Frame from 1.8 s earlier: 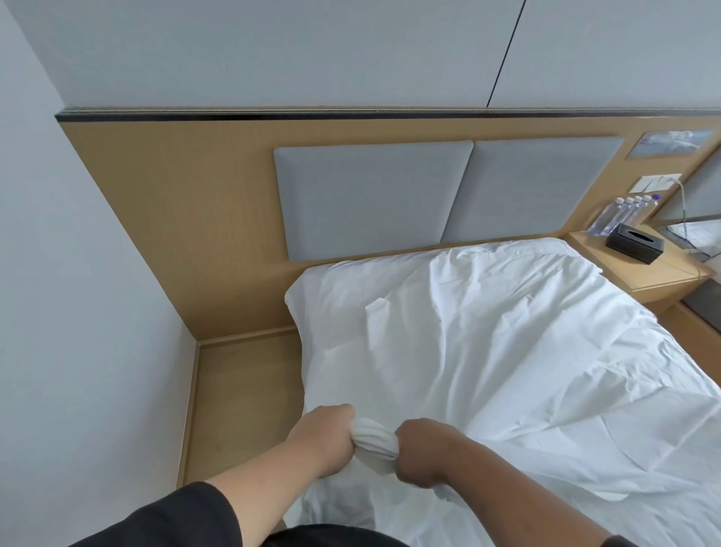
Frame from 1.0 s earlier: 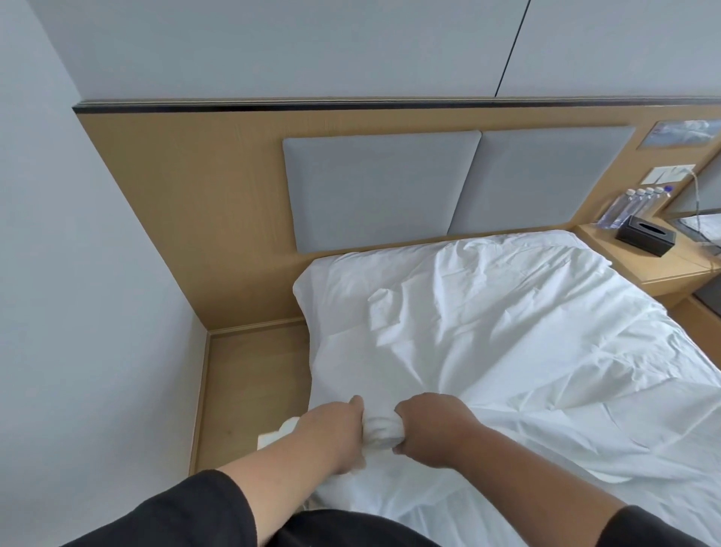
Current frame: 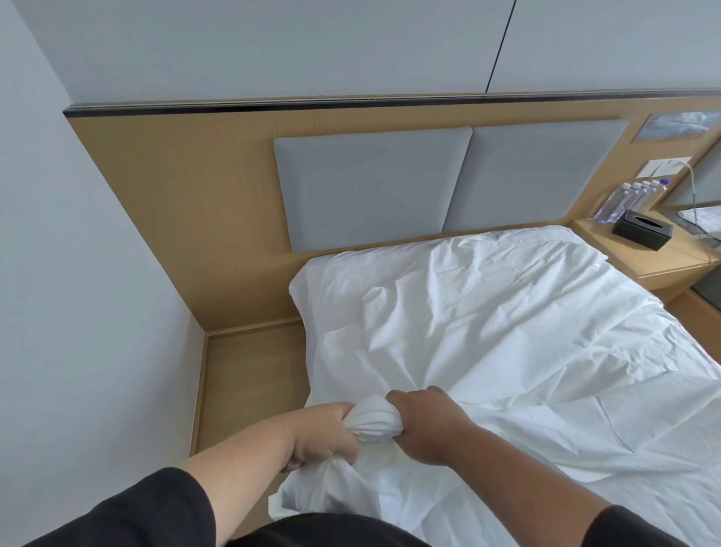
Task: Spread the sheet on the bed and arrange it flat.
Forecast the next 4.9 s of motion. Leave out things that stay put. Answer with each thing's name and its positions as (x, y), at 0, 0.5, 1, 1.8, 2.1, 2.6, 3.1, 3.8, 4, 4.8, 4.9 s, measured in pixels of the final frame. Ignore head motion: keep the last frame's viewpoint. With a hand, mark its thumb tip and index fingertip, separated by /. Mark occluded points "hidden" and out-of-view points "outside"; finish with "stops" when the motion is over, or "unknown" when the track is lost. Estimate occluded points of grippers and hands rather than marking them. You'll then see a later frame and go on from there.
white sheet: (490, 367) (497, 370) (501, 370) (505, 367) (494, 367) (496, 366) (515, 363) (500, 356) (493, 357) (460, 316) (455, 306)
left hand: (353, 459)/(375, 436) (360, 423)/(360, 419) (380, 431)/(377, 419) (368, 438)/(365, 417) (351, 422)/(354, 417) (387, 437)/(405, 411) (411, 480)/(411, 461) (360, 423)/(376, 394) (364, 426)/(377, 398) (389, 413)/(418, 389) (380, 405)/(412, 391)
right hand: (395, 423)/(393, 416) (405, 454)/(419, 455) (418, 430)/(417, 422) (417, 440)/(420, 436) (397, 452)/(405, 450) (416, 419)/(412, 394) (449, 460)/(429, 442) (401, 401)/(412, 377) (406, 410)/(440, 412) (400, 379)/(398, 373) (412, 380)/(414, 365)

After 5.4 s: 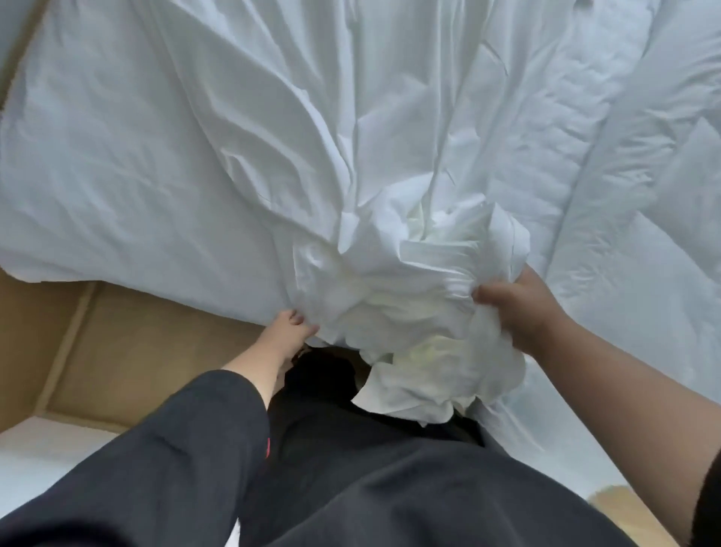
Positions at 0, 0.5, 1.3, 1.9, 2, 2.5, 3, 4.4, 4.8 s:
white sheet: (377, 186) (380, 135) outside outside outside (570, 103) (665, 97) (631, 107) (585, 123)
left hand: (320, 325)/(299, 313) (335, 240)/(338, 241) outside (459, 297)/(406, 229) (421, 309)/(399, 248) (492, 366)/(462, 314) (483, 452)/(394, 381) (519, 437)/(501, 372) (462, 426)/(443, 408)
right hand: (475, 299)/(462, 265) (471, 262)/(452, 228) (597, 88)/outside (389, 174)/(316, 197) (383, 226)/(326, 203) (398, 373)/(373, 329) (493, 392)/(504, 324) (525, 367)/(504, 343) (548, 391)/(507, 374)

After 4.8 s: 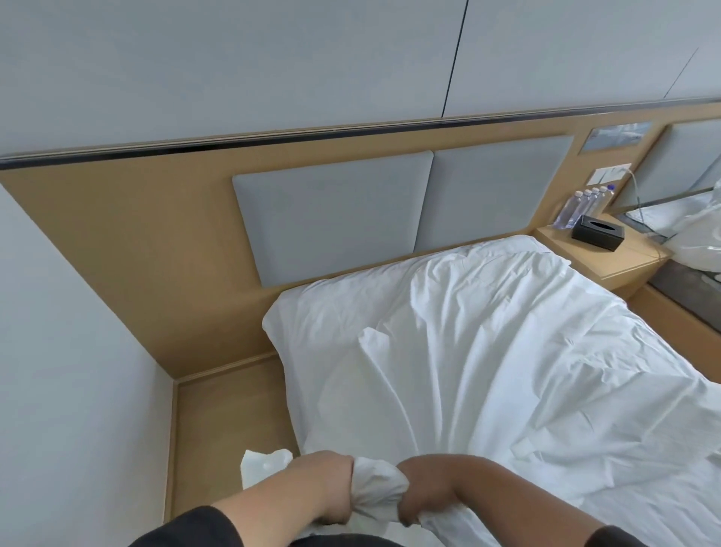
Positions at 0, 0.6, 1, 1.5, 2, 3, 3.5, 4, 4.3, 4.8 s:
white sheet: (496, 389) (487, 385) (490, 382) (505, 387) (500, 391) (502, 385) (492, 373) (487, 379) (491, 388) (486, 395)
left hand: (343, 509)/(345, 496) (346, 461)/(347, 457) (353, 488)/(347, 472) (335, 475)/(339, 465) (333, 484)/(337, 477) (352, 486)/(349, 472) (371, 455)/(389, 435) (348, 492)/(349, 451) (329, 469)/(340, 463) (347, 530)/(331, 498)
right hand: (401, 524)/(392, 508) (385, 485)/(379, 470) (396, 453)/(400, 459) (403, 475)/(395, 456) (407, 518)/(408, 510) (406, 443)/(399, 436) (404, 398)/(400, 381) (408, 478)/(410, 466) (406, 530)/(399, 523) outside/(431, 541)

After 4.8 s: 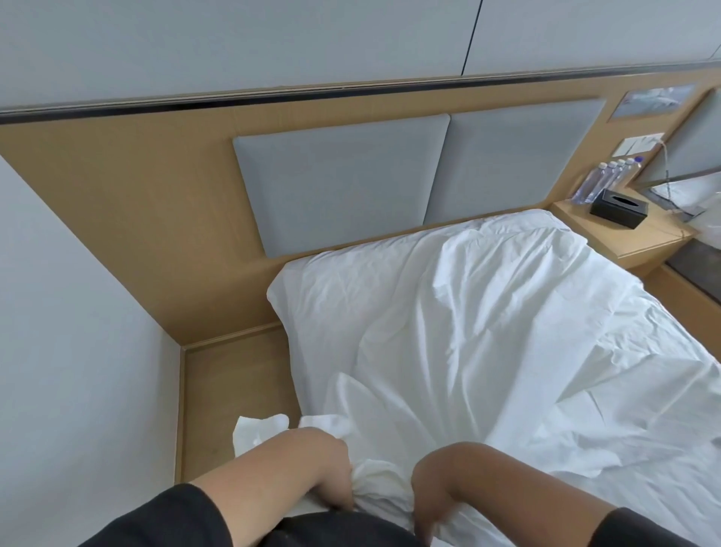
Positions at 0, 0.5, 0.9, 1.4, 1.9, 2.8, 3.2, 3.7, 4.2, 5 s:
white sheet: (496, 378) (496, 380) (502, 382) (507, 388) (498, 380) (493, 379) (495, 374) (488, 366) (444, 354) (548, 542)
left hand: (347, 506)/(332, 473) (321, 479)/(318, 456) (321, 504)/(327, 495) (330, 516)/(339, 495) (335, 451)/(341, 457) (314, 481)/(313, 482) (336, 437)/(338, 438) (345, 458)/(364, 442) (314, 461)/(335, 453) outside
right hand: (417, 542)/(431, 518) (435, 532)/(422, 509) outside/(445, 541) (430, 537)/(402, 522) (404, 446)/(404, 444) (403, 493)/(407, 491) (421, 484)/(412, 477) (413, 449)/(410, 396) (424, 491)/(443, 443) outside

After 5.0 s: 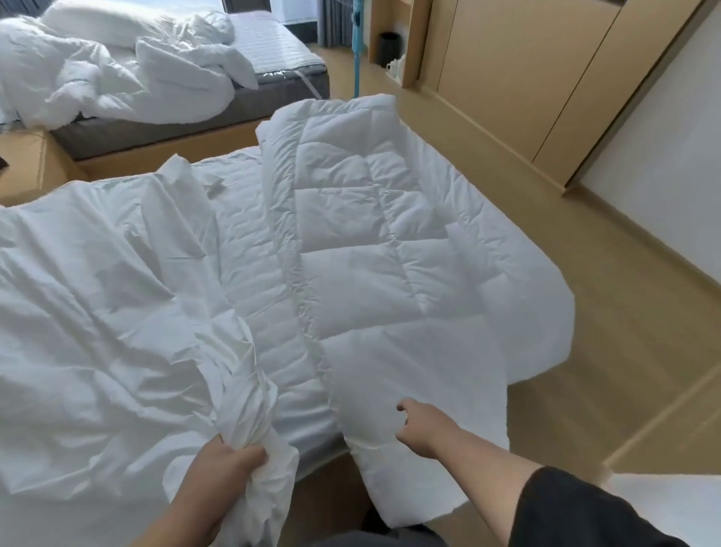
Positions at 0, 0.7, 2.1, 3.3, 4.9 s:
white sheet: (130, 321) (166, 333) (139, 331) (57, 375) outside
white quilted duvet: (411, 271) (411, 271) (401, 240) (345, 224) (282, 360)
left hand: (261, 462)/(261, 452) (255, 494)/(248, 475) (281, 414)/(276, 401) (156, 482)/(164, 441) outside
right hand: (405, 431)/(399, 406) (346, 425)/(327, 417) (391, 324)/(389, 328) (284, 246)/(256, 236) outside/(128, 542)

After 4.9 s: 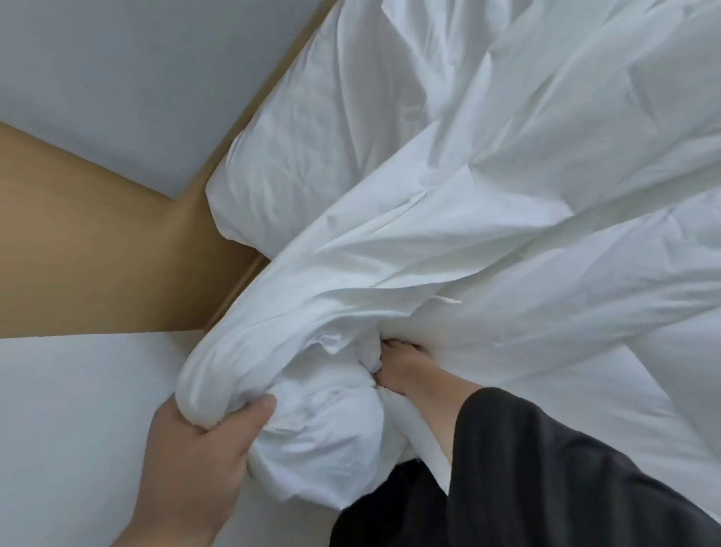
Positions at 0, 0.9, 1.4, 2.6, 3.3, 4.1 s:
white sheet: (439, 186) (412, 178) (429, 224) (439, 230) (424, 203) (495, 142)
white quilted duvet: (603, 350) (578, 325) (582, 332) outside outside outside
left hand: (269, 406)/(248, 358) (284, 354)/(253, 304) (279, 398)/(251, 342) (322, 341)/(328, 356) (271, 377)/(282, 381) (410, 286)/(446, 286)
right hand: (363, 369)/(373, 336) (297, 340)/(289, 343) (332, 370)/(331, 352) (539, 459)/(540, 446) (582, 477)/(604, 453) (568, 414)/(612, 413)

